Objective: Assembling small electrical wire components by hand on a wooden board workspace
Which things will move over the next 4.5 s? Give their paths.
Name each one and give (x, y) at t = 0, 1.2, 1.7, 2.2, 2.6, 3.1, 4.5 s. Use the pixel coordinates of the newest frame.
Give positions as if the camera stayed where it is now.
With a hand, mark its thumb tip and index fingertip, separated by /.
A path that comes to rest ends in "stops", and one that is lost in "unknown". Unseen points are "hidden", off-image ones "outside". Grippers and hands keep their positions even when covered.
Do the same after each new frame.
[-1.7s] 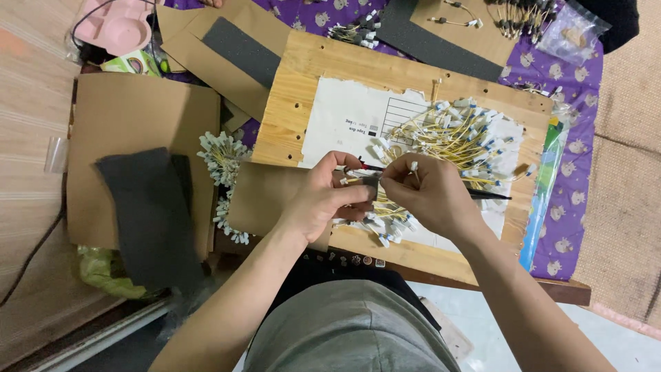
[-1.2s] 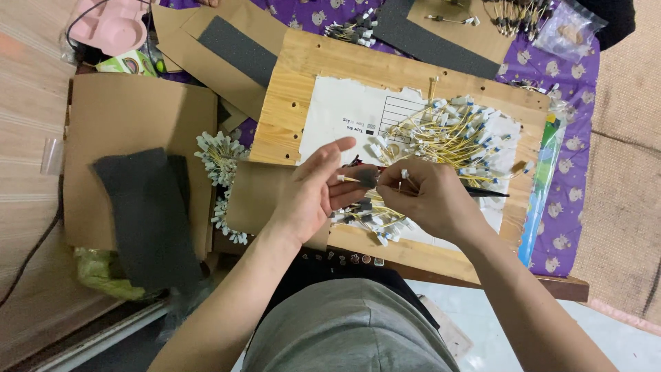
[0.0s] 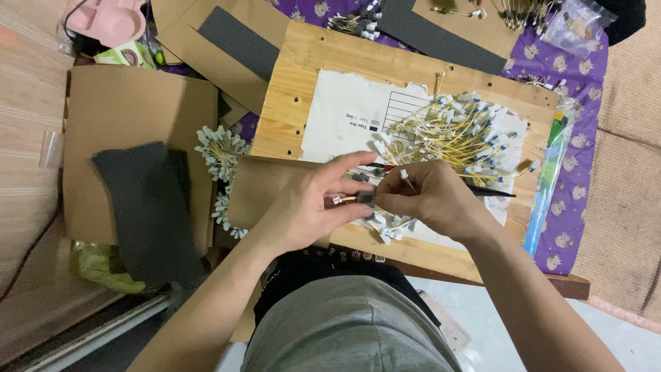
brown backing paper sheet: (262, 192) (262, 192) (262, 192) (278, 207) (270, 207) (268, 207) (270, 190)
yellow wire with white connectors: (372, 199) (384, 189) hidden hidden hidden hidden hidden
yellow wire with white connectors: hidden hidden (402, 185) (330, 218) (297, 202) (308, 207) (376, 165)
small dark foam piece: hidden hidden hidden hidden (234, 195) (160, 209) (394, 194)
left hand: (366, 214)/(372, 156) (357, 175)/(353, 169) (251, 140)/(252, 130) (250, 186)/(243, 167) (242, 201)/(241, 184) (144, 205)/(138, 200) (388, 199)/(389, 204)
right hand: (376, 203)/(379, 201) (441, 175)/(417, 187) (405, 191)/(406, 194) (330, 208)/(319, 200) (303, 209)/(303, 207) (302, 205)/(298, 202) (379, 169)/(381, 151)

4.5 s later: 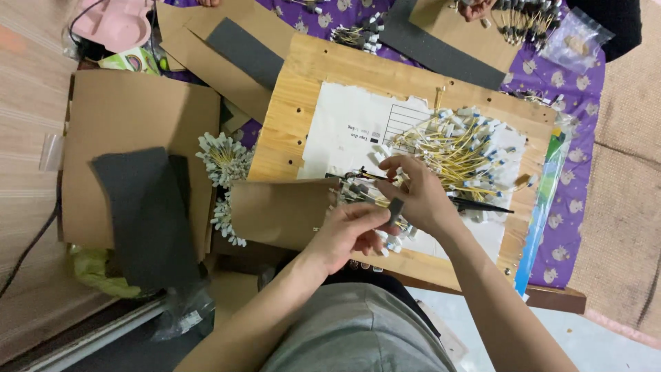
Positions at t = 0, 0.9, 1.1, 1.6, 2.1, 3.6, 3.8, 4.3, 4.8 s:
bunch of foam-wrapped wires: (370, 202) (370, 202) (370, 202) (370, 202) (370, 202) (370, 202) (370, 202) (373, 227) (385, 215)
yellow wire with white connectors: (378, 179) (381, 178) (382, 178) (381, 178) (382, 178) (374, 190) (375, 195) (380, 217) hidden
small dark foam piece: (396, 209) (374, 183) (375, 183) (374, 182) (375, 183) (367, 185) (366, 194) hidden hidden
left hand: (389, 213)/(390, 218) (375, 188)/(370, 196) (376, 190)/(373, 197) (373, 188)/(371, 194) (375, 188)/(372, 194) (347, 174)/(359, 154) (347, 191)/(350, 150) (358, 213)/(373, 213) (368, 219)/(378, 195)
right hand: (381, 183)/(383, 165) (384, 187)/(386, 178) (385, 187)/(385, 177) (385, 187)/(385, 178) (385, 187)/(387, 178) (374, 197)/(380, 196) (382, 203)/(386, 204) (424, 193)/(415, 185) (444, 228)/(435, 226)

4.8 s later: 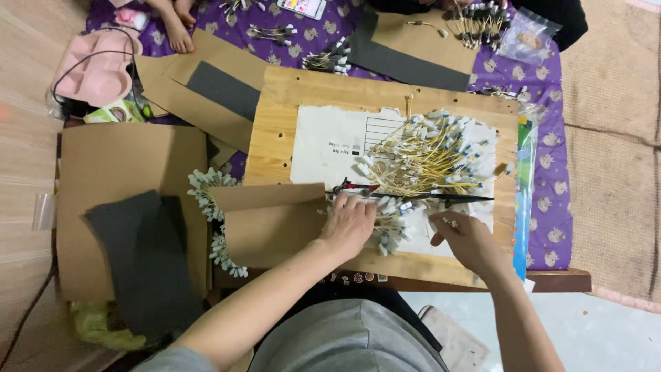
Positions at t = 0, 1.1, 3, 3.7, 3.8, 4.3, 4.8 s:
brown backing paper sheet: (274, 224) (274, 224) (90, 225) hidden hidden hidden hidden
large dark foam sheet: (143, 262) (143, 262) (110, 231) (218, 244) (204, 254) (193, 271) (257, 226)
bunch of foam-wrapped wires: (380, 219) (318, 120) stops
left hand: (366, 226)/(373, 202) (270, 189)/(264, 167) (144, 257)/(145, 240) (257, 251)/(222, 199) (274, 269)/(250, 203) (227, 224)/(236, 195) (281, 162)/(287, 156)
right hand: (439, 223)/(430, 223) (429, 213)/(435, 217) (450, 248)/(451, 265) (287, 236)/(278, 216) (289, 251)/(278, 227) (345, 226)/(337, 202) (394, 200)/(377, 205)

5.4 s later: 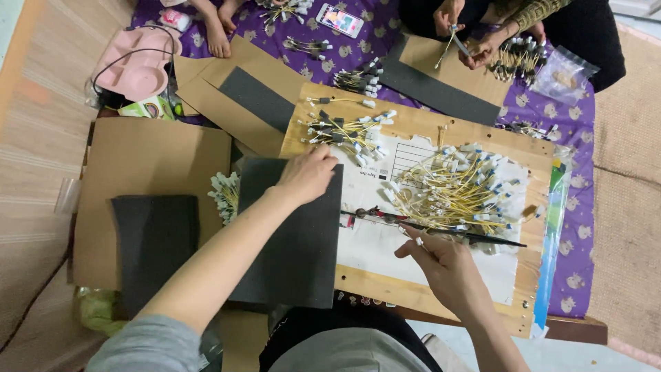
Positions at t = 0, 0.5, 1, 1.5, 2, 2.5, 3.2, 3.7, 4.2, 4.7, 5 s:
yellow wire with white connectors: hidden hidden hidden hidden (388, 221) (384, 214) (393, 219) (394, 219) (394, 219) (399, 221) (398, 230)
small dark foam piece: hidden hidden hidden (332, 173) (340, 172) (334, 168) (409, 253) (390, 230) (385, 220) (390, 215) (384, 226)
left hand: (334, 175)/(333, 165) (333, 168)/(336, 169) (335, 169)/(337, 168) (328, 164)/(327, 166) (344, 181)/(341, 164) (337, 159)/(332, 153) (410, 253)/(400, 244) (390, 236)/(386, 244) (390, 222)/(384, 230) (377, 223)/(389, 247) (373, 213)/(391, 221)
right hand: (409, 243)/(398, 260) (412, 251)/(399, 251) (414, 254)/(401, 246) (411, 240)/(397, 222) (410, 223)/(406, 213) (394, 216)/(389, 208) (391, 223)/(394, 193) (400, 224)/(395, 210) (400, 222)/(396, 213) (403, 214)/(405, 212) (400, 231)/(402, 230)

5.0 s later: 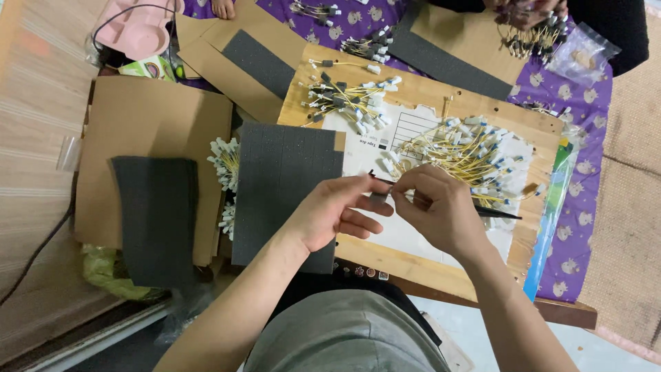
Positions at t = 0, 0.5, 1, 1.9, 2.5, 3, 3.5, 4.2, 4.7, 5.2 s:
yellow wire with white connectors: (390, 189) (389, 198) (388, 215) (378, 209) (387, 214) stops
small dark foam piece: (379, 193) (380, 190) (380, 213) (373, 211) stops
yellow wire with white connectors: hidden hidden (400, 262) (400, 320) (363, 306) (380, 196) (390, 182) (390, 183) (390, 192) (394, 193)
small dark foam piece: hidden hidden hidden hidden hidden (336, 164) (375, 191) (380, 189) (380, 178) (384, 195)
left hand: (368, 176)/(387, 187) (359, 179)/(365, 155) (380, 226)/(388, 173) (349, 196)/(346, 189) (336, 180)/(344, 153) (341, 179)/(331, 159) (367, 200)/(362, 192) (386, 185)/(377, 189) (353, 167)/(383, 186) (382, 195)/(384, 181)
right hand: (395, 197)/(397, 196) (393, 201)/(395, 200) (388, 216)/(391, 234) (410, 244)/(367, 250) (382, 327)/(378, 330) (387, 211)/(388, 211) (394, 187)/(386, 179) (395, 190)/(389, 180) (390, 195)/(390, 190) (401, 202)/(398, 200)

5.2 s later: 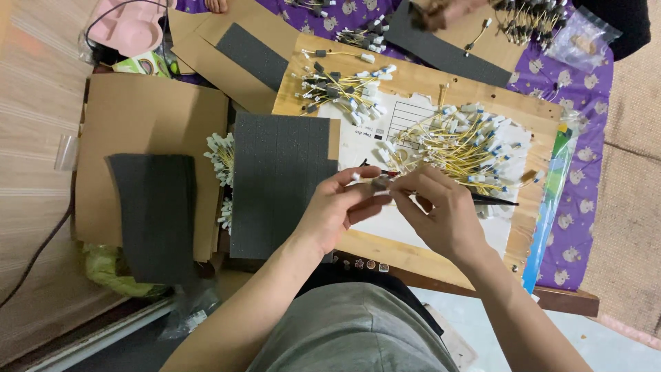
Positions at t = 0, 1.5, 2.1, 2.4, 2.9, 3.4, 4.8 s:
yellow wire with white connectors: (389, 183) (383, 200) (383, 200) (383, 200) (383, 200) (383, 200) hidden
small dark foam piece: (380, 185) hidden (358, 197) (358, 197) (358, 197) hidden hidden
yellow wire with white connectors: hidden (426, 119) (439, 114) (393, 183) (377, 170) (384, 172) (385, 181)
small dark foam piece: hidden hidden hidden (332, 161) (329, 166) (366, 183) (378, 187)
left hand: (377, 185)/(379, 171) (363, 199)/(370, 196) (334, 182)/(330, 169) (327, 164)/(320, 161) (325, 167)/(321, 158) (357, 190)/(357, 183) (378, 199)/(370, 162)
right hand: (396, 191)/(392, 189) (431, 121)/(421, 114) (438, 130)/(440, 121) (396, 184)/(397, 182) (387, 174)/(389, 170) (391, 180)/(387, 168) (394, 187)/(394, 188)

